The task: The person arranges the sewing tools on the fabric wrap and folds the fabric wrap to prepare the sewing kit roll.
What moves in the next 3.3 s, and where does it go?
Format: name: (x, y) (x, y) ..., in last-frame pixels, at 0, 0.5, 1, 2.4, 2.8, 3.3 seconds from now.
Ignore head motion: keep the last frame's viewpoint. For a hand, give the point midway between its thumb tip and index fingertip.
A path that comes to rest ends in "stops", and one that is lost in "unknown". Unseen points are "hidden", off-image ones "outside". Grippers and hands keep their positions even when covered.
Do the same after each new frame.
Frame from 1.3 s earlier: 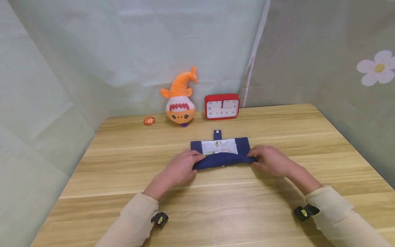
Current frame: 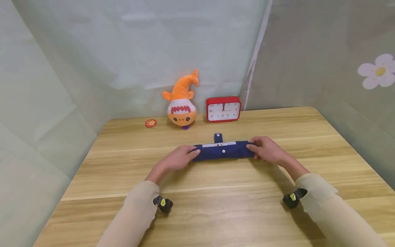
left hand: (193, 154) (191, 146) (188, 144) (188, 145) (198, 143) unknown

